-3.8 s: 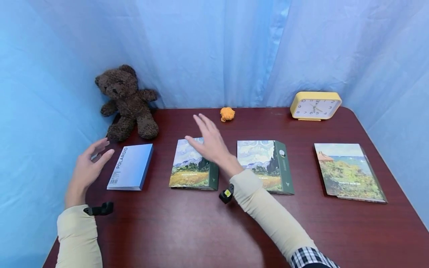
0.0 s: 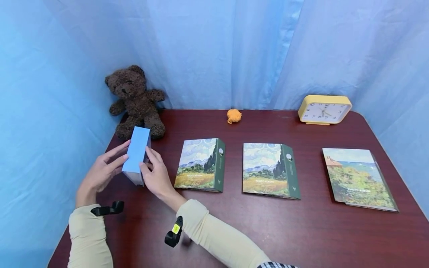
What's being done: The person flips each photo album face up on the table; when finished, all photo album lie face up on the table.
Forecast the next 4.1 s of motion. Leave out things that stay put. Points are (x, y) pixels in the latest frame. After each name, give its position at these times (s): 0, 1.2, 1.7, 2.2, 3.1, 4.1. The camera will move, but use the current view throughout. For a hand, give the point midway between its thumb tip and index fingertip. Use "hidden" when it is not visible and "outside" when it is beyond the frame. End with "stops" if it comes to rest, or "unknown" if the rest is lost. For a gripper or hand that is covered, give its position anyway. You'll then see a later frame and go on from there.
blue and white Polaroid photo album: (137, 155) (130, 160) (130, 163) (129, 166) stops
left hand: (133, 148) (121, 154) (120, 158) (120, 162) (122, 148) (177, 151)
right hand: (148, 152) (141, 169) (142, 173) (142, 174) (153, 152) (218, 145)

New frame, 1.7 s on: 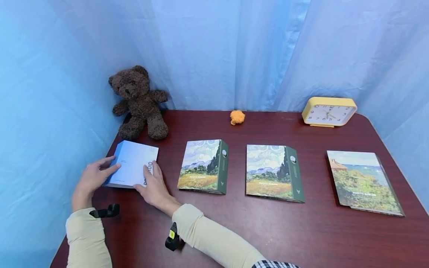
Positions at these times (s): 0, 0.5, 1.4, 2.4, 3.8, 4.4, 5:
left hand: (123, 159) (123, 162) (126, 149) (180, 152) (196, 160) (206, 159) (208, 150)
right hand: (145, 174) (144, 175) (156, 153) (222, 147) (225, 156) (225, 150) (223, 147)

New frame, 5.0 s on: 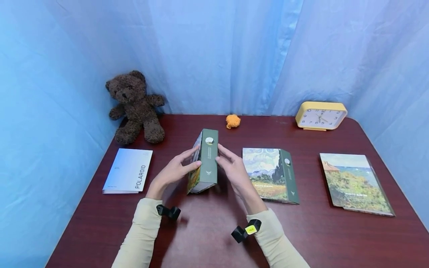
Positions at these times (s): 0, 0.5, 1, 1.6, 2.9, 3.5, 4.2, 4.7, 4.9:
green photo album with wheat field and cypress cover: (203, 162) (197, 160) (184, 160) (174, 163) (176, 169) stops
left hand: (204, 153) (195, 148) (180, 147) (169, 150) (165, 163) (159, 158) (183, 151) (208, 156) (218, 159)
right hand: (219, 150) (208, 147) (193, 147) (184, 160) unknown

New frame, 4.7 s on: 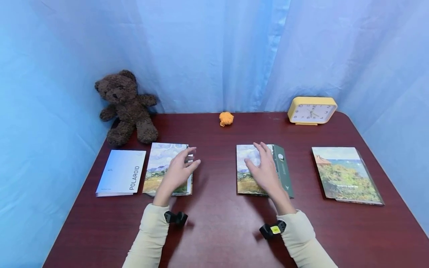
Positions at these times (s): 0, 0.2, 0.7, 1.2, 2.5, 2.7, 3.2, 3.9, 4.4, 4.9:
green photo album with wheat field and cypress cover: (264, 170) (264, 170) (264, 170) (264, 170) (262, 164) (260, 164) (253, 162) (233, 162) (225, 165) (223, 168)
left hand: (202, 154) (213, 157) (235, 165) (242, 166) (254, 165) (254, 163) (246, 149) (229, 150) (218, 151) (213, 156)
right hand: (253, 151) (266, 153) (285, 164) (282, 167) (274, 157) (274, 157) (264, 152) (240, 157) (236, 164) (234, 166)

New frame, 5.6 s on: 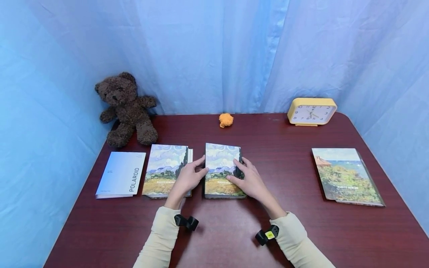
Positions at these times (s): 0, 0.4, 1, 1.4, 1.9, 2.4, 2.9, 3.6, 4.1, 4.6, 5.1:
left hand: (211, 161) (203, 162) (200, 161) (203, 158) (233, 159) (266, 166) (290, 170) (317, 172) (324, 177) stops
right hand: (234, 167) (232, 170) (232, 170) (244, 167) (282, 164) (323, 164) (357, 172) (367, 174) (365, 174) (366, 175) (369, 170)

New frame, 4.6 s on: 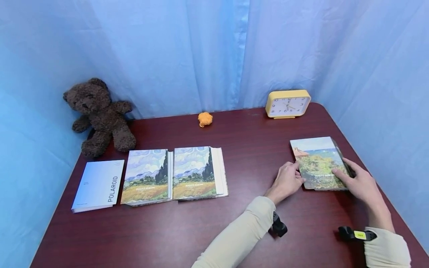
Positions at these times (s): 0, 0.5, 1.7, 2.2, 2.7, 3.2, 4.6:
olive photo album with seaside cottage cover: (322, 164) (321, 160) (314, 156) (304, 154) (294, 153) (277, 154) (265, 164)
left hand: (306, 169) (304, 167) (307, 160) (302, 155) (290, 151) (277, 154) (253, 165)
right hand: (341, 162) (343, 158) (337, 151) (321, 147) (306, 148) (289, 154) (275, 163)

